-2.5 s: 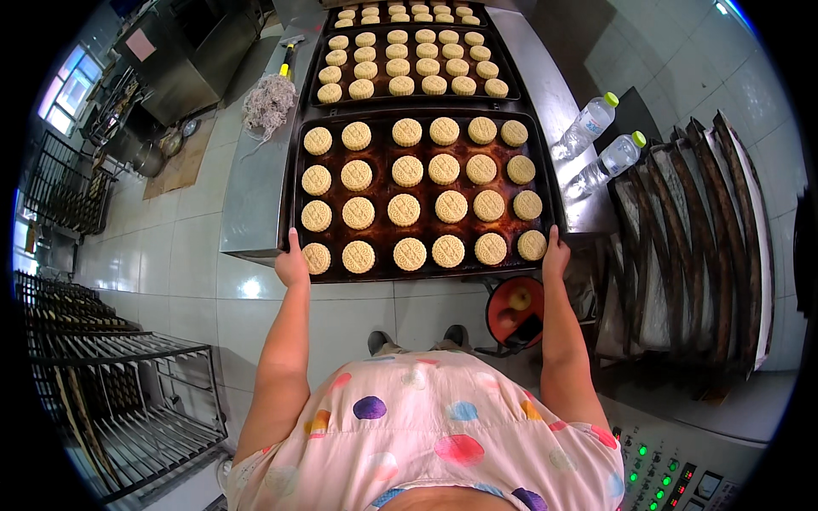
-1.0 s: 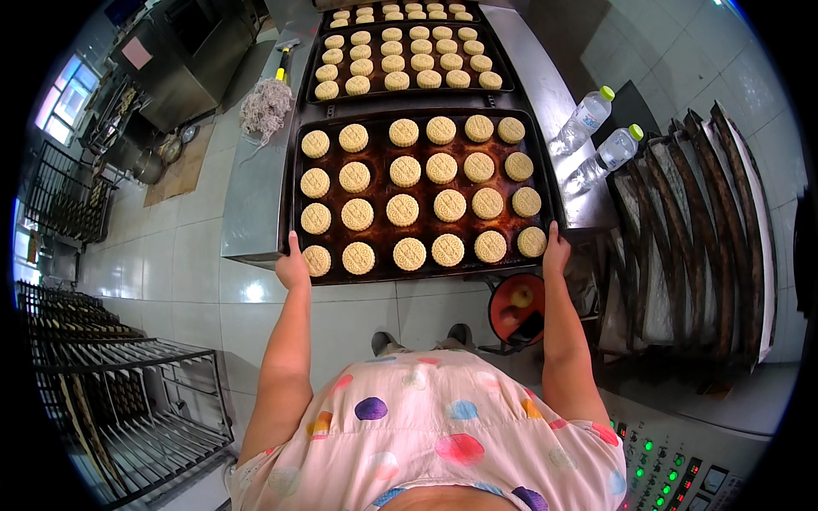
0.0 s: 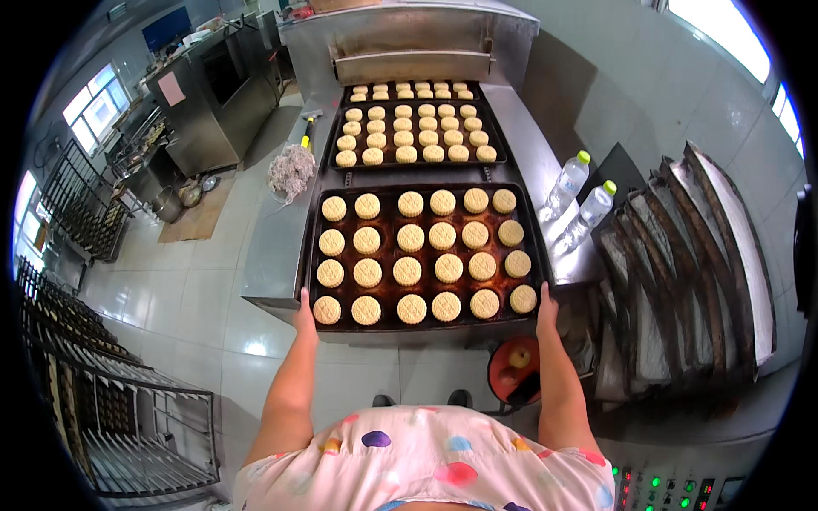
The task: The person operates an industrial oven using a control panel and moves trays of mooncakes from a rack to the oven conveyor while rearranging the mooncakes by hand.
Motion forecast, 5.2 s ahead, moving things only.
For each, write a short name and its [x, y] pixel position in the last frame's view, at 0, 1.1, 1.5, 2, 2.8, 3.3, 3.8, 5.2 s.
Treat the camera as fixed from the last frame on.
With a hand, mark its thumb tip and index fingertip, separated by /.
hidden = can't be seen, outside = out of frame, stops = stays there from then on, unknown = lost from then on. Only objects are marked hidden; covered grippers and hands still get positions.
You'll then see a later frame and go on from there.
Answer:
dark baking tray of mooncakes: [426, 254] [422, 220] stops
left hand: [309, 290]/[318, 303] [345, 278]/[345, 278] [348, 279]/[348, 283] [348, 273]/[350, 280] [349, 328]/[350, 329] [355, 327]/[355, 328] [372, 334]/[373, 338] [363, 363]/[362, 365]
right hand: [547, 286]/[538, 296] [518, 270]/[517, 272] [520, 273]/[519, 275] [498, 279]/[496, 283] outside outside outside outside

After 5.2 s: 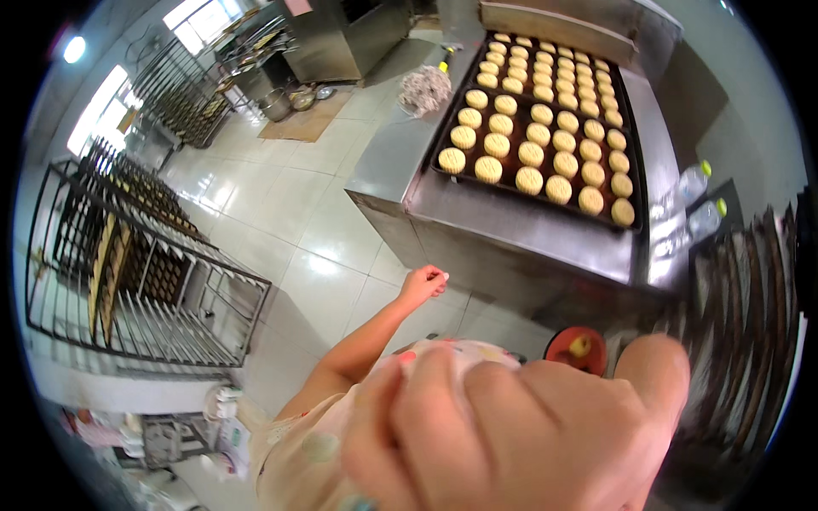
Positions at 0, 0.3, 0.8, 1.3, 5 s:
left hand: [446, 275]/[444, 278] [435, 287]/[433, 289] [444, 291]/[442, 294] [424, 313]/[419, 319] [370, 344]/[369, 354]
right hand: [433, 430]/[434, 415] [398, 435]/[383, 420] [480, 471]/[473, 438] [547, 370]/[548, 366] unknown

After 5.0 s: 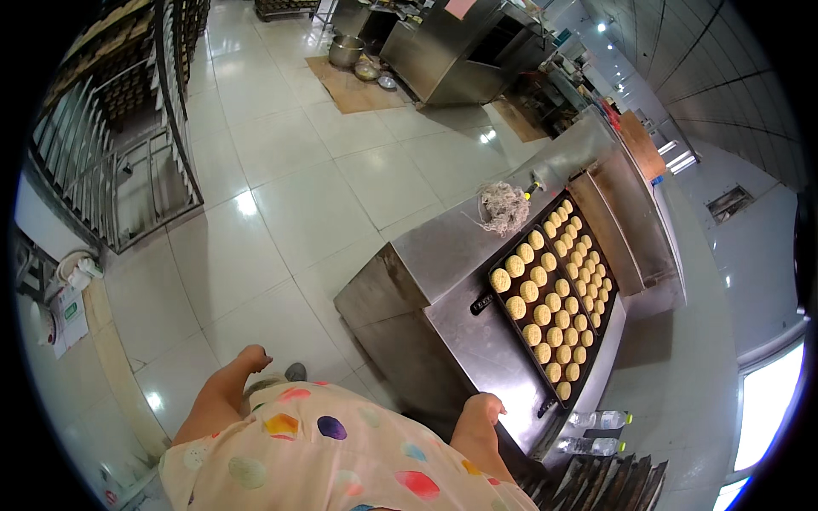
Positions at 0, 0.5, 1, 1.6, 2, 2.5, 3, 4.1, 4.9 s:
dark baking tray of mooncakes: [96, 38] [96, 38] [96, 38] [96, 38] [96, 38] [96, 38] [96, 38] [88, 61] [76, 115]
left hand: [272, 360]/[264, 367] [305, 355]/[297, 359] [297, 354]/[284, 356] [299, 353]/[290, 356] [280, 373]/[269, 379] [216, 350]/[212, 353] [49, 205]/[54, 203] unknown

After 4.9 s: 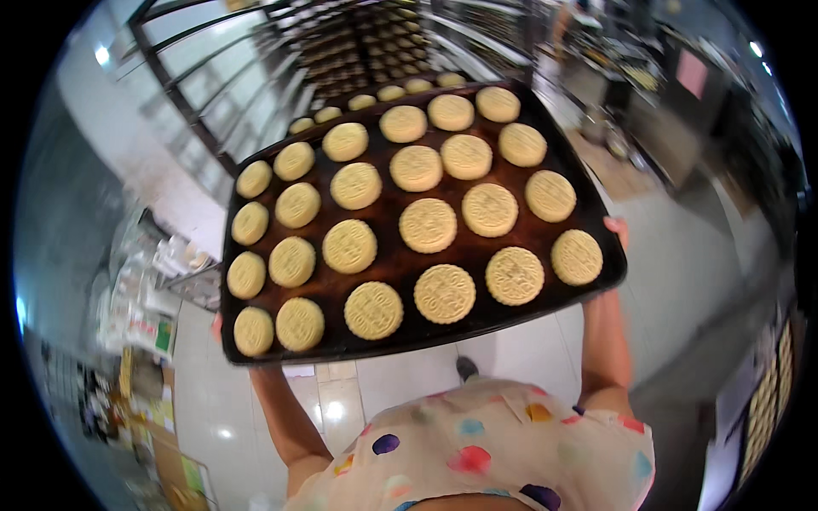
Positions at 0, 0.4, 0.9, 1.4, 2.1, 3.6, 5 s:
dark baking tray of mooncakes: [399, 215] [460, 365] [638, 488] hidden [709, 489] [704, 472] [705, 474]
left hand: [214, 320]/[231, 292] [251, 408]/[276, 390] [547, 468]/[579, 456] [731, 434]/[733, 440] [712, 437]/[709, 443] [690, 460]/[685, 459] [688, 469]/[683, 467]
right hand: [608, 220]/[572, 189] [648, 420]/[629, 406] unknown

